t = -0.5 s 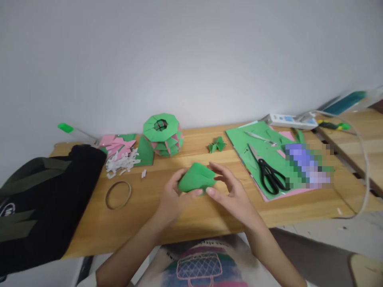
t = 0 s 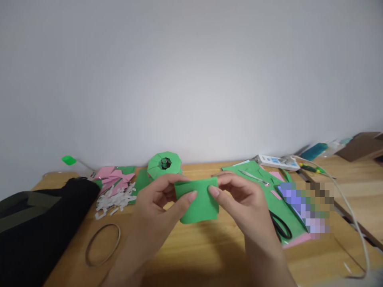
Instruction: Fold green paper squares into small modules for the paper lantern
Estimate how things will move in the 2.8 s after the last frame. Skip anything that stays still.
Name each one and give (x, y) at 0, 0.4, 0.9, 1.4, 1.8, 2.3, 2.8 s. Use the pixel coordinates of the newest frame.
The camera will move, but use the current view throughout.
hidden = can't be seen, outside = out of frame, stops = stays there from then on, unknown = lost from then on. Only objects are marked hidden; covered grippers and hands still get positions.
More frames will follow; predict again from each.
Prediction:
green paper rectangle: (197, 200) (198, 210) (202, 212) stops

